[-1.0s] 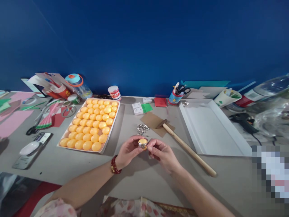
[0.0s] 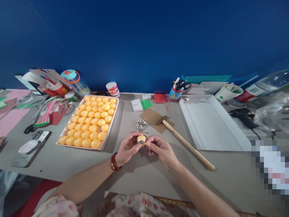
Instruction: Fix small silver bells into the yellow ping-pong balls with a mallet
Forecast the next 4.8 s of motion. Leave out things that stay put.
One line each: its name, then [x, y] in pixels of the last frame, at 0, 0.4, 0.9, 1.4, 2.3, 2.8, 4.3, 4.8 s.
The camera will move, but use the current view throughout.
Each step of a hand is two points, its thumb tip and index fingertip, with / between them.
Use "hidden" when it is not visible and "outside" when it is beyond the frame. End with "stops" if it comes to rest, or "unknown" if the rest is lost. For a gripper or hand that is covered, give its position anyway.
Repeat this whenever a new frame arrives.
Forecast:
yellow ping-pong ball with silver studs: [141, 140] [141, 140] [141, 140] [142, 140] [142, 140] [143, 141] [140, 139] [136, 134]
left hand: [167, 145]/[168, 137] [167, 145]/[168, 137] [167, 144]/[168, 137] [167, 145]/[168, 137] [167, 145]/[168, 137] [167, 146]/[170, 137] [164, 143]/[167, 135] [161, 137]/[162, 129]
right hand: [173, 144]/[174, 146] [173, 143]/[174, 145] [173, 143]/[173, 146] [172, 143]/[174, 146] [172, 143]/[173, 145] [173, 144]/[174, 146] [189, 133]/[188, 133] [200, 128]/[197, 125]

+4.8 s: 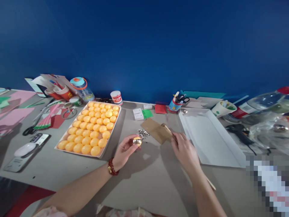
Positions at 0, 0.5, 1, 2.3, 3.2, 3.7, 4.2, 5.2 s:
yellow ping-pong ball with silver studs: [137, 142] [135, 142] [136, 142] [137, 142] [134, 144] [135, 146] [141, 150] [145, 152]
wooden-handled mallet: [186, 153] [168, 162] [168, 161] [167, 162] [191, 156] [187, 158] [182, 156] [182, 156]
left hand: [162, 146]/[163, 138] [161, 145]/[162, 136] [161, 145]/[162, 136] [160, 145]/[163, 137] [159, 145]/[161, 139] [160, 146]/[163, 141] [166, 154]/[168, 145] [168, 157]/[171, 148]
right hand: [199, 139]/[196, 136] [184, 153]/[179, 150] [182, 153]/[178, 149] [181, 154]/[177, 150] [200, 141]/[198, 138] [197, 142]/[195, 139] [177, 149]/[175, 147] [171, 155]/[169, 154]

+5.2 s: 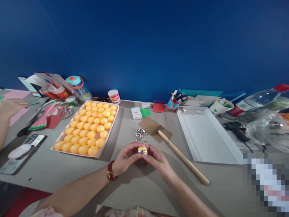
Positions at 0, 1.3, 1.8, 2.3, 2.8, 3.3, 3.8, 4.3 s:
yellow ping-pong ball with silver studs: [143, 151] [143, 156] [143, 153] [135, 143] [138, 146] [138, 145] [138, 147] [141, 147]
left hand: [166, 156]/[170, 147] [169, 164]/[174, 151] [167, 160]/[172, 149] [161, 148]/[163, 139] [163, 150]/[165, 141] [164, 152]/[165, 142] [162, 152]/[165, 142] [165, 153]/[167, 144]
right hand: [169, 155]/[167, 153] [167, 159]/[165, 160] [168, 157]/[166, 155] [174, 148]/[171, 147] [178, 148]/[170, 144] [173, 147]/[170, 145] [174, 148]/[174, 149] [172, 153]/[172, 154]

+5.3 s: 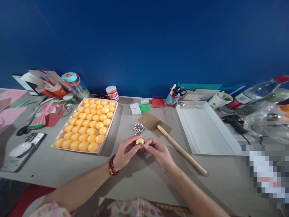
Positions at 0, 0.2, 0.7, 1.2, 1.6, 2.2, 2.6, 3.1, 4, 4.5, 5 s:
yellow ping-pong ball with silver studs: [140, 143] [140, 143] [140, 142] [140, 143] [140, 143] [140, 143] [140, 143] [140, 143] [134, 138] stops
wooden-handled mallet: [180, 148] [180, 148] [180, 148] [180, 148] [180, 148] [180, 148] [180, 148] [180, 148] [183, 149] [166, 154] [163, 154]
left hand: [164, 146]/[167, 138] [164, 146]/[167, 138] [164, 146]/[167, 138] [165, 146]/[167, 138] [165, 146]/[167, 138] [165, 147]/[167, 139] [164, 147]/[167, 139] [165, 148]/[167, 140] [160, 141]/[161, 132] [157, 137]/[158, 130] [158, 138]/[160, 131]
right hand: [171, 146]/[171, 148] [171, 146]/[171, 148] [171, 146]/[171, 148] [171, 146]/[172, 149] [171, 146]/[172, 149] [170, 146]/[171, 149] [170, 147]/[171, 149] [170, 147]/[172, 150] [194, 135]/[190, 131] [182, 145]/[178, 142] [180, 146]/[174, 141]

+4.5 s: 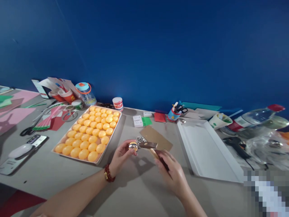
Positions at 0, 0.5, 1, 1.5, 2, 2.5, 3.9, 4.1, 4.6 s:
yellow ping-pong ball with silver studs: [133, 147] [134, 148] [134, 147] [135, 148] [134, 147] [132, 148] [139, 154] [138, 155] [138, 156]
wooden-handled mallet: [166, 169] [163, 169] [162, 170] [168, 172] [162, 171] [176, 163] stops
left hand: [159, 150]/[160, 142] [159, 151]/[162, 144] [160, 151]/[162, 144] [161, 152]/[162, 142] [159, 151]/[162, 143] [159, 151]/[161, 146] [167, 165]/[169, 154] stops
right hand: [183, 161]/[179, 157] [181, 162]/[175, 156] [180, 162]/[174, 155] [184, 163]/[179, 155] [179, 165]/[173, 157] [191, 150]/[189, 145] [171, 164]/[169, 156] [171, 163]/[167, 158] [169, 164]/[164, 160]

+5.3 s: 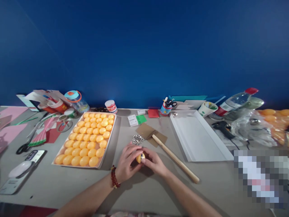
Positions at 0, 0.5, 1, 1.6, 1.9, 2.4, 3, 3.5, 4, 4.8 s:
yellow ping-pong ball with silver studs: [140, 158] [140, 159] [140, 158] [139, 157] [140, 156] [140, 157] [132, 149] stops
left hand: [166, 163]/[169, 153] [166, 165]/[170, 155] [166, 165]/[168, 154] [165, 164]/[168, 153] [164, 163]/[166, 149] [163, 163]/[168, 152] [157, 152]/[158, 144] [157, 152]/[158, 144] stops
right hand: [166, 161]/[163, 156] [168, 158]/[165, 158] [166, 162]/[165, 157] [165, 162]/[163, 159] [167, 159]/[163, 156] [168, 155]/[165, 157] [174, 154]/[165, 144] [173, 153]/[165, 145] [174, 150]/[168, 142] [175, 151]/[168, 147]

